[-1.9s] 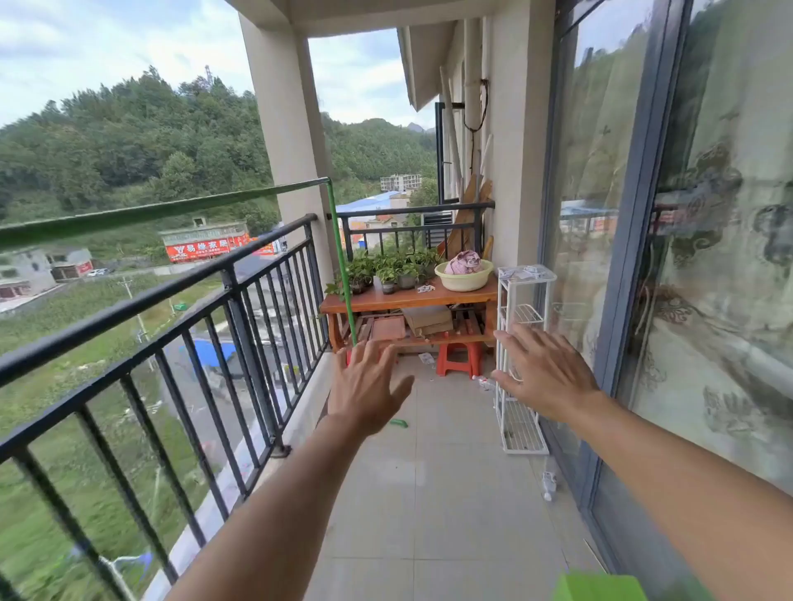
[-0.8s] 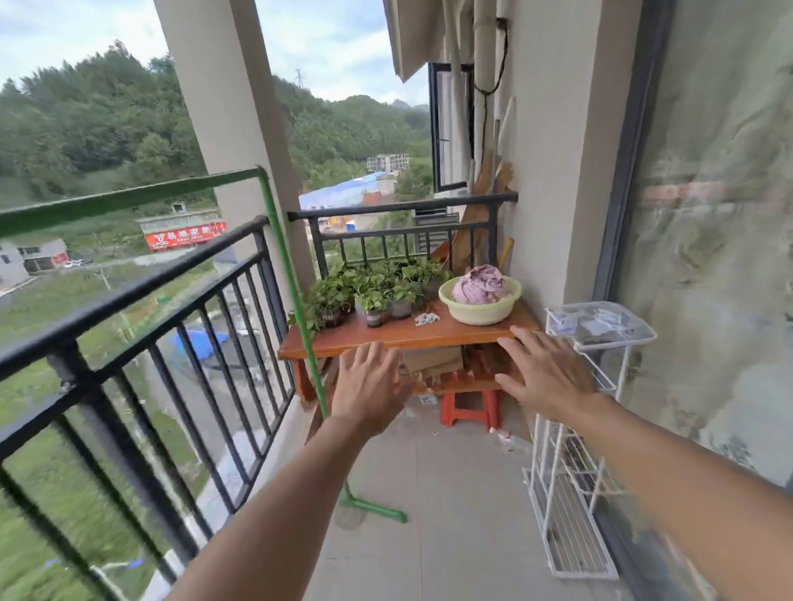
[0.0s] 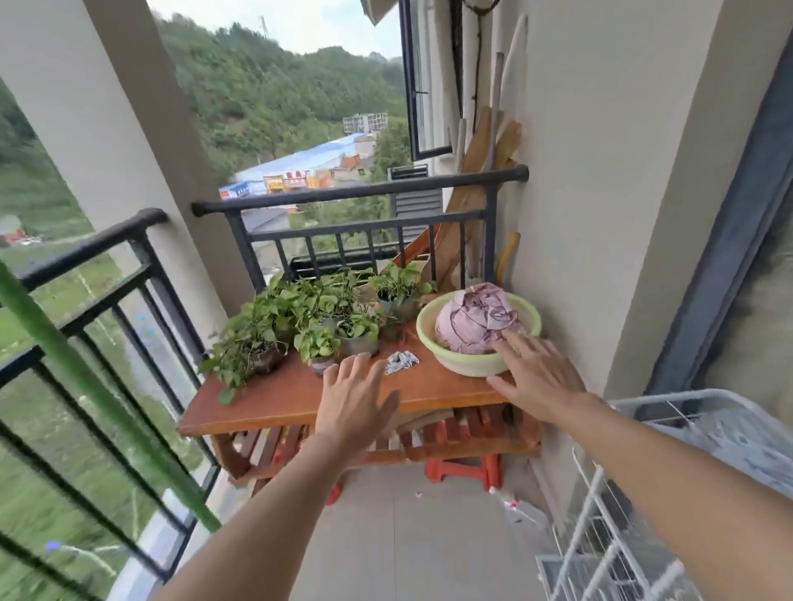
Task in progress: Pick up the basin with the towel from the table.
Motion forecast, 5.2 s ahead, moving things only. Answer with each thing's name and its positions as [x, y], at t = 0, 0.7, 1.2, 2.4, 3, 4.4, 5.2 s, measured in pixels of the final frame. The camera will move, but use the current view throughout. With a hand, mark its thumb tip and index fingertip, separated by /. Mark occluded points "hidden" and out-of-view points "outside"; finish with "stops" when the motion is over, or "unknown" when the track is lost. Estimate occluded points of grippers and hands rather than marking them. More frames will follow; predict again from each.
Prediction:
light green plastic basin: [478, 337] [478, 337] [480, 342] [346, 349] [284, 522] hidden hidden
pink patterned towel: [477, 320] [477, 320] [477, 320] [350, 326] [287, 501] hidden hidden
left hand: [400, 391]/[383, 365] [432, 304]/[424, 302] [436, 321]/[421, 313] [288, 357]/[254, 359] outside unknown
right hand: [490, 373]/[491, 338] [499, 296]/[505, 286] [504, 301]/[520, 298] [352, 295]/[350, 277] [248, 428]/[211, 420] unknown

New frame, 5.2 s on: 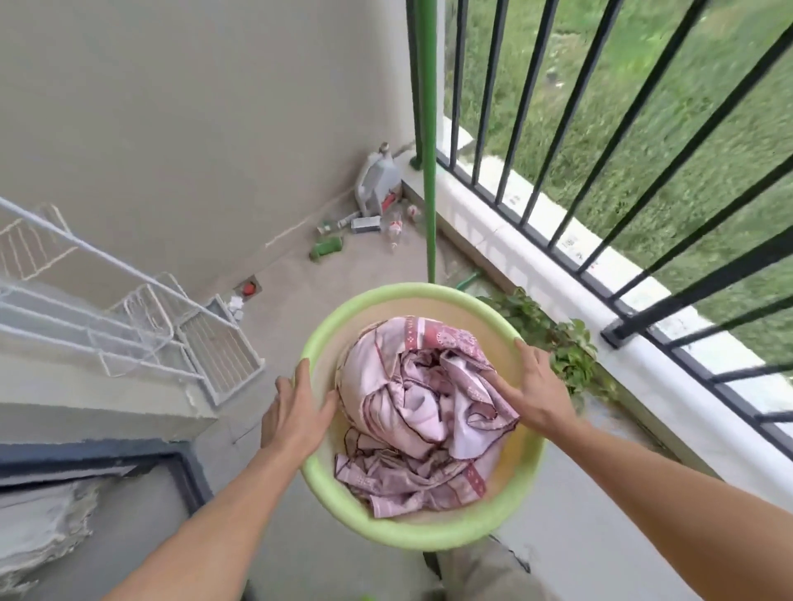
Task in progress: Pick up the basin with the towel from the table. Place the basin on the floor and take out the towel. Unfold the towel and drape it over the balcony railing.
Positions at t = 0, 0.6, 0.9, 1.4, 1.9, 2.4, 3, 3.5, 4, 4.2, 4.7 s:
light green plastic basin: [423, 415] [425, 355] [431, 357] [423, 364] [423, 364] [423, 364] [423, 364] [423, 364] [423, 364] hidden hidden
pink patterned towel: [424, 413] [423, 339] [425, 343] [422, 338] [408, 302] [361, 277] [279, 231] [254, 200] [302, 43] outside outside
left hand: [333, 388]/[306, 358] [377, 312]/[368, 287] [385, 319]/[382, 289] [416, 301]/[421, 304] [391, 264]/[383, 270] [341, 204]/[325, 214] [348, 29]/[336, 63] outside outside outside outside
right hand: [482, 370]/[516, 337] [464, 331]/[502, 327] [468, 347]/[502, 339] [459, 343]/[461, 343] [459, 295]/[457, 298] [450, 133]/[437, 147] [409, 291]/[472, 289] [339, 208]/[375, 200] unknown

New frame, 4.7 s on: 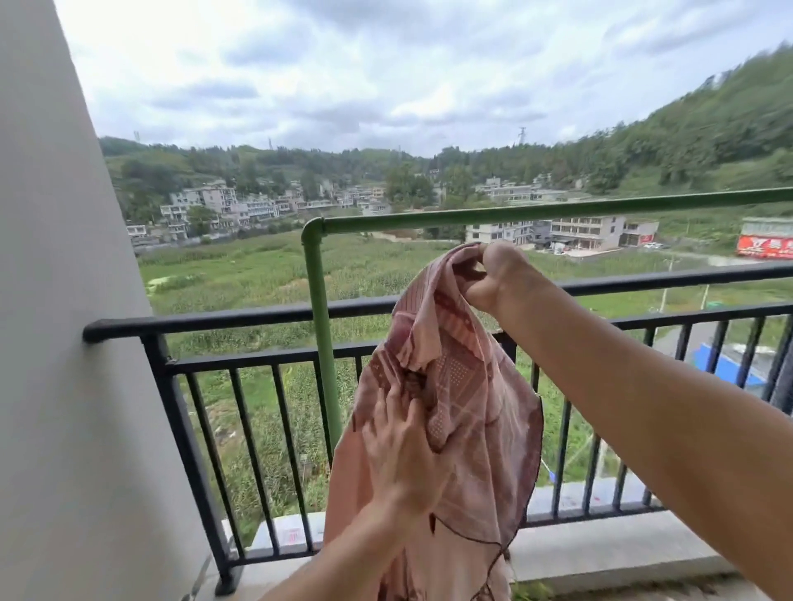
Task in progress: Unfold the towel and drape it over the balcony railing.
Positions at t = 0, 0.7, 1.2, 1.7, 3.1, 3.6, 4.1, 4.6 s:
pink patterned towel: [446, 434] [359, 364] [378, 279] [394, 281] [408, 285] [428, 275] [436, 283] [443, 293]
left hand: [472, 421]/[424, 383] [338, 176]/[351, 171] [261, 139]/[259, 134] [403, 213]/[379, 229] [415, 201]/[396, 225] [407, 190]/[376, 227] [398, 193]/[376, 222] [390, 185]/[374, 215]
right hand: [475, 271]/[466, 258] [393, 299]/[400, 306] [423, 115]/[441, 137] [432, 167]/[440, 175] [445, 173]/[455, 176] [485, 154]/[480, 148] [467, 196]/[472, 196] [498, 213]/[497, 205]

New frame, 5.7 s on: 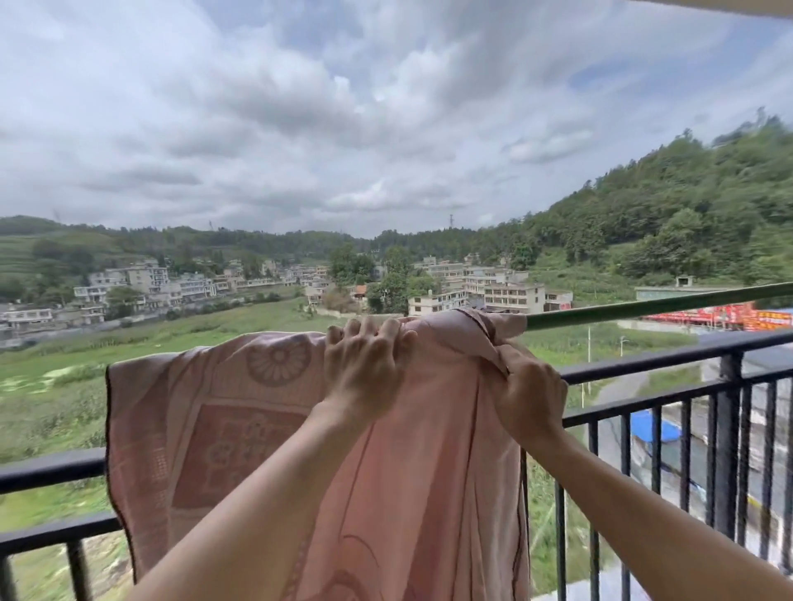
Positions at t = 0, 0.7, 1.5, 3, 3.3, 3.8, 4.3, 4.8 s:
pink patterned towel: [347, 465] [422, 430] [465, 422] [370, 432] [376, 446] [389, 419] [407, 421] [419, 434]
left hand: [408, 330]/[394, 331] [399, 308]/[395, 321] [470, 301]/[454, 328] [210, 331]/[187, 315] [210, 297]/[206, 313] [218, 290]/[199, 285] [242, 290]/[244, 298] [257, 273]/[245, 256]
right hand: [484, 353]/[491, 363] [505, 307]/[516, 308] [552, 243]/[548, 248] [350, 210]/[359, 224] [344, 283]/[359, 278] [345, 243]/[355, 260] [348, 291]/[359, 285] [377, 287]/[402, 306]

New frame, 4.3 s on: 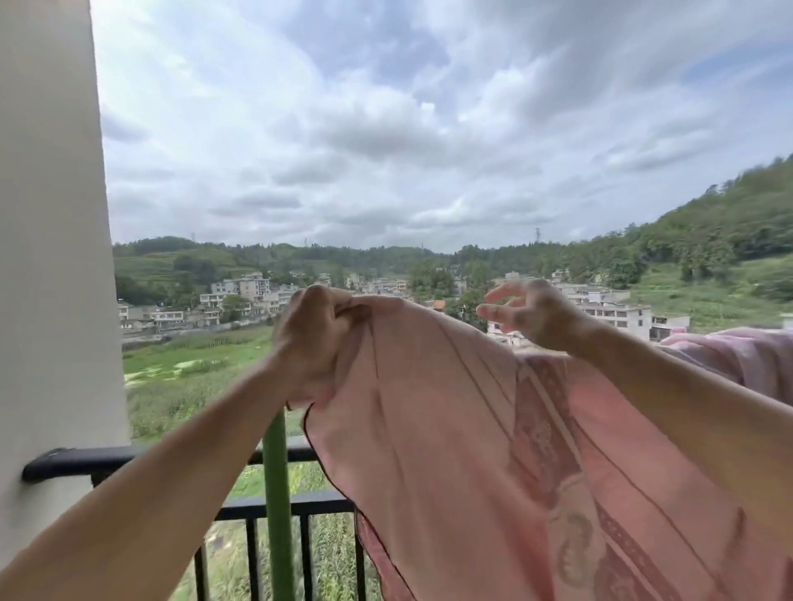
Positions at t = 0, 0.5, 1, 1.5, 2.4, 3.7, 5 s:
pink patterned towel: [545, 465] [561, 483] [588, 467] [597, 490] [496, 494] [461, 532] [604, 502]
left hand: [368, 305]/[368, 313] [382, 289]/[370, 271] [363, 303]/[365, 316] [487, 386]/[476, 361] [362, 406]/[315, 356] [222, 341]/[239, 333] [639, 329]/[588, 331]
right hand: [475, 310]/[481, 303] [507, 306]/[537, 330] [540, 305]/[552, 305] [572, 341]/[588, 359] [428, 282]/[449, 303] [401, 279]/[410, 294] outside

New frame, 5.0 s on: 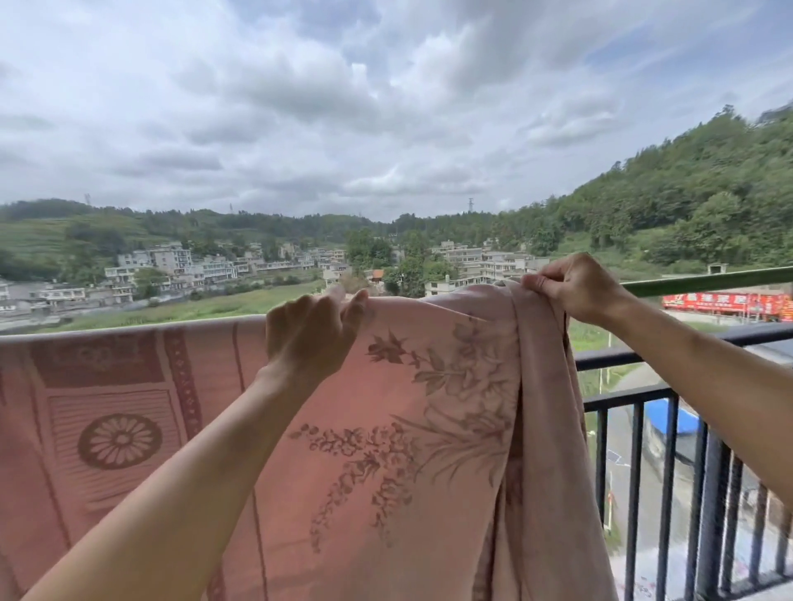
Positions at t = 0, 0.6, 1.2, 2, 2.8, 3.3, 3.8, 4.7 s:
pink patterned towel: [335, 446] [407, 437] [465, 431] [479, 430] [405, 459] [288, 495] [187, 486] [160, 464]
left hand: [364, 285]/[342, 289] [355, 285]/[330, 310] [517, 296]/[485, 281] [371, 292]/[339, 325] [161, 360]/[132, 338] outside outside outside
right hand: [514, 274]/[533, 296] [559, 267]/[585, 300] [592, 271]/[615, 302] [587, 263]/[603, 298] [405, 277]/[415, 288] [99, 369]/[116, 328] [112, 217]/[122, 227] [138, 215]/[163, 229]

